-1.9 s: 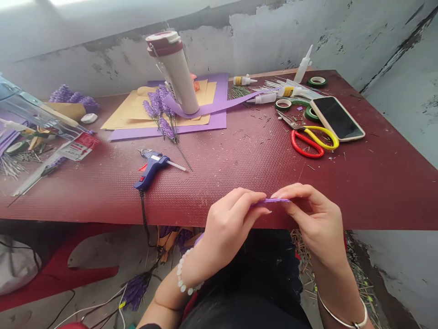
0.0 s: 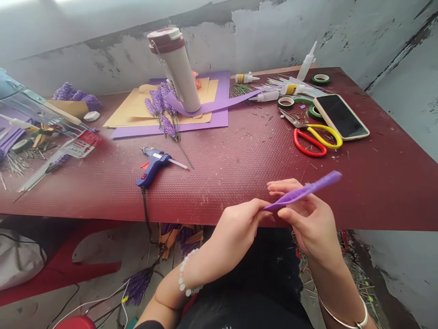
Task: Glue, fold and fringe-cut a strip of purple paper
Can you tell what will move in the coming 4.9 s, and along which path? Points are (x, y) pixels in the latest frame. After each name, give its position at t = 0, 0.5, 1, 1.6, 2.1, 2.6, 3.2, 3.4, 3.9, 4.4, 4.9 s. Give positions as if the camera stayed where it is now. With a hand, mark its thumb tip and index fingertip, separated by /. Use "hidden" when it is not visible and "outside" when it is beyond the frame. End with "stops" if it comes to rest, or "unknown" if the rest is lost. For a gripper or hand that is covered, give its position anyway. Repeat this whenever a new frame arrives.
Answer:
folded purple paper strip: (291, 196) (306, 202) (292, 201) (293, 208) (294, 200) (289, 200) (286, 205) (287, 203) (288, 211) (285, 209) (282, 216)
left hand: (262, 208)/(274, 216) (274, 208)/(273, 213) (273, 210)/(270, 215) (265, 212)/(265, 232) (272, 212)/(279, 229) (279, 208)/(270, 228) (277, 212)/(276, 230) (277, 210)/(277, 230) (276, 217)/(265, 248) (274, 217)/(261, 241) (281, 219)/(274, 239)
right hand: (269, 203)/(272, 197) (286, 198)/(283, 198) (300, 191)/(298, 192) (355, 171)/(326, 186) (289, 190)/(283, 194) (299, 188)/(294, 184) (294, 182)/(288, 191) (320, 176)/(289, 182) (345, 176)/(291, 187) unknown

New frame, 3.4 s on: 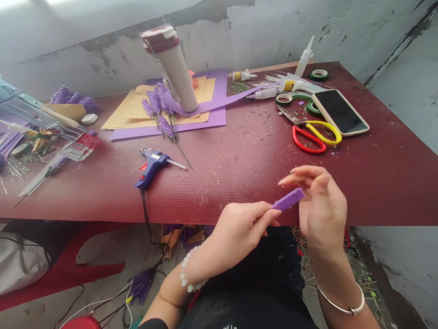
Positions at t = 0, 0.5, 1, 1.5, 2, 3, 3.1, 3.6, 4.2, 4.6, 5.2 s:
folded purple paper strip: (287, 201) (287, 209) (284, 207) (282, 215) (282, 206) (294, 202) (296, 205) (283, 188) (293, 194) (279, 207) (274, 209)
left hand: (276, 208)/(277, 229) (275, 216)/(265, 247) (274, 215)/(260, 240) (281, 218)/(274, 237) (273, 212)/(270, 228) (280, 209)/(278, 220) (279, 210)/(278, 221) (265, 203)/(268, 217) (278, 205)/(280, 205) (269, 199)/(261, 209) (261, 194)/(270, 199)
right hand: (319, 174)/(288, 180) (344, 173)/(290, 185) unknown

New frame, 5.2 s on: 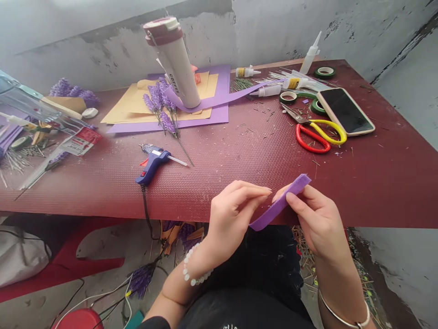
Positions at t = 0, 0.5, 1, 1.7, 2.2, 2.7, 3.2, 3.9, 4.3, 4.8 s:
folded purple paper strip: (277, 207) (276, 208) (278, 208) (286, 201) (287, 203) (284, 195) (286, 205) (289, 208) (285, 205) (285, 212)
left hand: (263, 193)/(273, 198) (260, 194)/(255, 214) (267, 187)/(251, 220) (285, 205)/(285, 201) (278, 211)/(271, 230) (276, 206)/(278, 221) (277, 212)/(268, 231) (275, 217)/(270, 238) (278, 210)/(274, 229) (274, 216)/(273, 236)
right hand: (284, 191)/(278, 198) (280, 194)/(274, 200) (284, 193)/(274, 201) (282, 192)/(286, 196) (297, 186)/(291, 192) (301, 189)/(288, 168) (290, 187)/(295, 190) (297, 182)/(294, 194) (319, 195)/(294, 169) (290, 210)/(282, 171)

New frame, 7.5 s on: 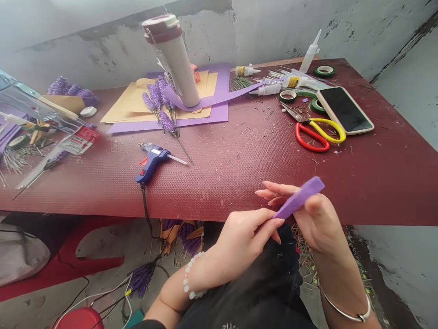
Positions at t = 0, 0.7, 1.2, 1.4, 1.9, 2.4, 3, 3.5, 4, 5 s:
folded purple paper strip: (293, 203) (294, 199) (291, 192) (294, 197) (271, 203) (282, 212) (285, 215) (298, 196) (286, 199) (292, 199)
left hand: (280, 218)/(278, 243) (281, 213)/(280, 232) (278, 209)/(280, 212) (283, 212)/(278, 212) (273, 201)/(257, 230) (277, 207)/(262, 229) (286, 218)/(270, 234) (289, 219)/(276, 236) (286, 216)/(265, 241) (285, 212)/(268, 234)
right hand: (308, 198)/(267, 186) (274, 206)/(264, 205) (304, 202)/(277, 178) (287, 198)/(282, 196) (280, 201)/(274, 201) (284, 191)/(278, 211) (290, 189)/(284, 209) (285, 200)/(286, 219) (288, 194)/(281, 195) (306, 180)/(292, 174)

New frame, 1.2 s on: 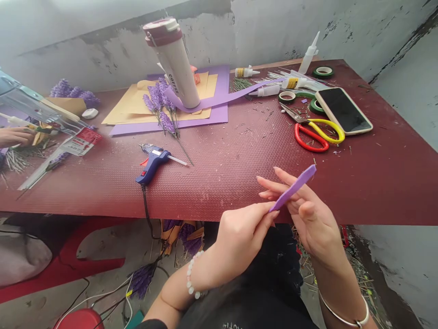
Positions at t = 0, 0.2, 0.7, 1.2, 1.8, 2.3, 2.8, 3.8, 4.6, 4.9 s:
folded purple paper strip: (289, 192) (293, 197) (270, 203) (280, 212) (284, 215) (297, 196) (285, 199) (291, 199) (295, 202) (301, 211)
left hand: (277, 209)/(280, 212) (282, 212)/(277, 212) (272, 201)/(256, 230) (275, 206)/(261, 228) (284, 218)/(269, 234) (288, 219)/(275, 236) (285, 216)/(265, 241) (284, 212)/(268, 234) (287, 219)/(268, 236) (288, 223)/(270, 237)
right hand: (302, 202)/(275, 178) (286, 198)/(280, 196) (279, 201)/(273, 201) (282, 191)/(277, 211) (288, 189)/(283, 209) (283, 200)/(285, 219) (286, 194)/(280, 195) (304, 180)/(291, 175) (304, 183)/(303, 178) (329, 172)/(318, 178)

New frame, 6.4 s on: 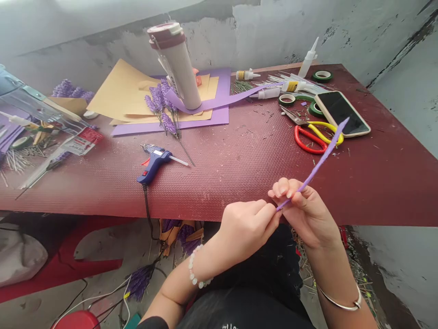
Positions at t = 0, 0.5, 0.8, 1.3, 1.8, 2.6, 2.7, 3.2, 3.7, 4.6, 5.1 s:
folded purple paper strip: (309, 178) (320, 171) (307, 172) (310, 184) (310, 184) (331, 181) (334, 179) (330, 179) (339, 178) (375, 182) (383, 184)
left hand: (279, 205)/(266, 225) (281, 207)/(267, 227) (281, 209)/(268, 228) (282, 206)/(274, 220) (281, 204)/(275, 214) (279, 204)/(275, 211) (279, 204)/(276, 211) (278, 204)/(273, 211) (273, 203)/(270, 210) (273, 200)/(269, 206) (272, 198)/(270, 209)
right hand: (291, 193)/(287, 201) (286, 192)/(283, 190) (288, 191)/(288, 189) (280, 197)/(278, 199) (285, 192)/(284, 196) (286, 191)/(286, 195) (279, 194)/(279, 199) (281, 192)/(281, 195) (278, 189)/(277, 196) (277, 191)/(277, 193) (280, 191)/(278, 194)

